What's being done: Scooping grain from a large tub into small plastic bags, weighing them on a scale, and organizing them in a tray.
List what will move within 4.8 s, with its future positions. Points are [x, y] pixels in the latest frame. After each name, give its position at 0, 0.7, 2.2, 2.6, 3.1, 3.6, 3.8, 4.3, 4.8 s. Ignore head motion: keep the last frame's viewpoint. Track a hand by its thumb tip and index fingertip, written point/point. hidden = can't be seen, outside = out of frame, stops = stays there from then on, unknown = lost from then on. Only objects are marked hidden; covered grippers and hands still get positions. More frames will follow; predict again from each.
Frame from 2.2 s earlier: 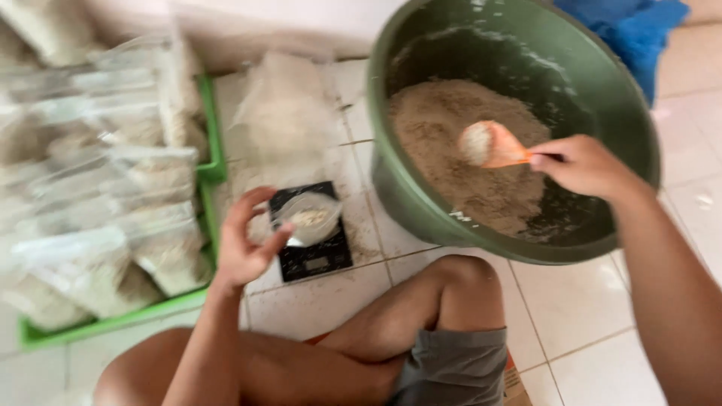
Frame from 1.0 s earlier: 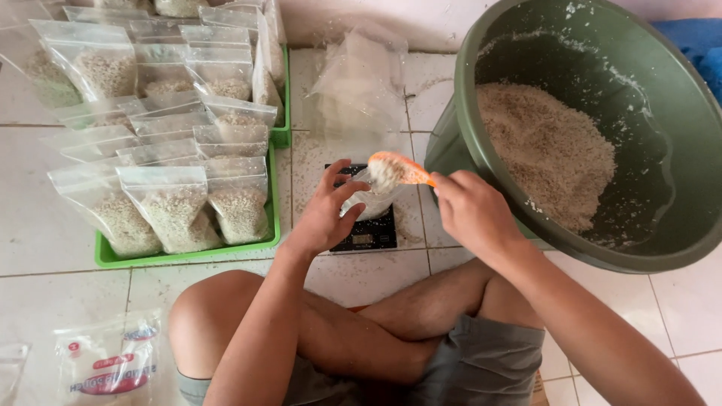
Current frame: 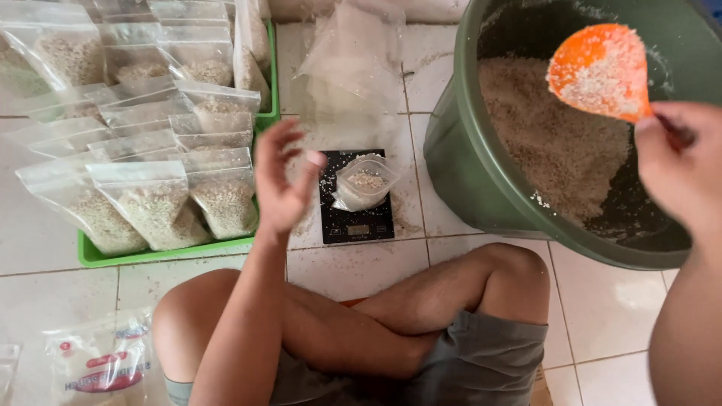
orange plastic scoop: [606, 77] [505, 143] [415, 149] [397, 157] [432, 135] [575, 80] [549, 109] [511, 147] [574, 108]
left hand: [322, 155]/[297, 119] [252, 139]/[245, 136] [358, 203]/[369, 179] [361, 204]/[370, 181] [362, 202]/[369, 173] [252, 127]/[247, 117] [253, 128]/[247, 120] [250, 133]/[248, 129] [250, 136]/[246, 130]
right hand: [653, 126]/[646, 111] [524, 154]/[522, 161] [442, 178]/[442, 168] [436, 175]/[425, 163] [474, 165]/[467, 155] [617, 114]/[619, 103] [587, 141]/[583, 137] [540, 157]/[538, 158] [611, 138]/[606, 134]

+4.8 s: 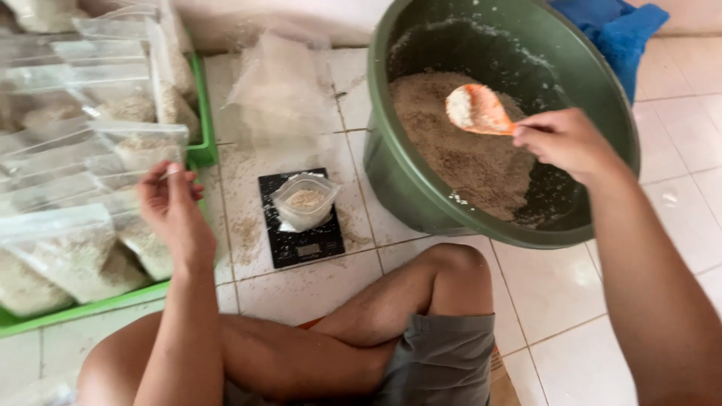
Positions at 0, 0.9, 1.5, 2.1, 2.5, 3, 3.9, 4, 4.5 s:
orange plastic scoop: [484, 113] [340, 162] [370, 130] [500, 94] [473, 136] [466, 164] [418, 130] [377, 143] [338, 164]
left hand: [174, 169]/[169, 164] [289, 212]/[293, 195] [274, 193]/[265, 171] [190, 158]/[182, 149] [194, 165]/[184, 154] [198, 167]/[192, 164] [208, 170]/[200, 159] [215, 171]/[206, 161] [238, 174]/[230, 166]
right hand: [517, 136]/[513, 133] [372, 186]/[366, 178] [414, 159]/[408, 148] [532, 127]/[531, 120] [502, 154]/[510, 157] [493, 170]/[496, 177] [470, 161]/[460, 151] [422, 173]/[415, 161] [373, 187]/[368, 179]

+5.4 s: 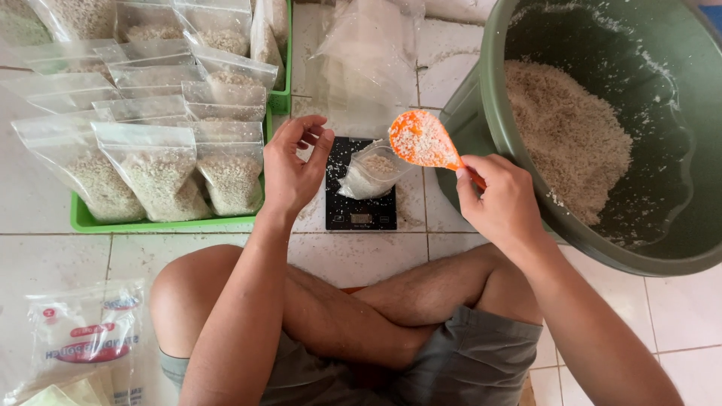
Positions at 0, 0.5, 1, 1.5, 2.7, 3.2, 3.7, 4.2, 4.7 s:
orange plastic scoop: [429, 142] [431, 140] [448, 132] [555, 192] [540, 191] stops
left hand: [332, 131]/[326, 122] [330, 130]/[326, 121] [333, 133]/[326, 121] [348, 175]/[350, 161] [354, 175]/[359, 175] [376, 202]/[380, 143] [376, 183]/[365, 139] [358, 177]/[359, 142] [357, 181]/[359, 144]
right hand: [461, 169]/[456, 164] [464, 168]/[459, 163] [480, 170]/[478, 163] [591, 196]/[605, 187] [411, 177]/[408, 177] [379, 206]/[401, 159] [389, 184]/[398, 165] stops

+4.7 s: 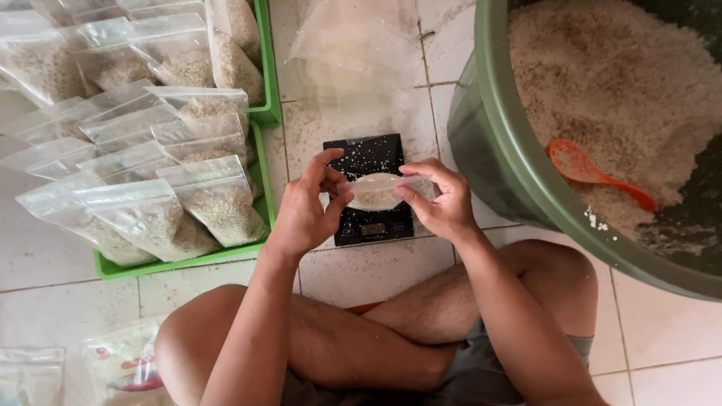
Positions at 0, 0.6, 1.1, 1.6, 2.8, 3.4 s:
left hand: [349, 194]/[343, 154] [346, 196]/[344, 160] [359, 197]/[353, 158] [368, 203]/[354, 156] [375, 203]/[361, 167] [369, 199]/[355, 166]
right hand: [395, 188]/[400, 168] [394, 193]/[405, 156] [393, 198]/[404, 158] [388, 203]/[400, 159] [383, 202]/[393, 161] [405, 196]/[413, 167]

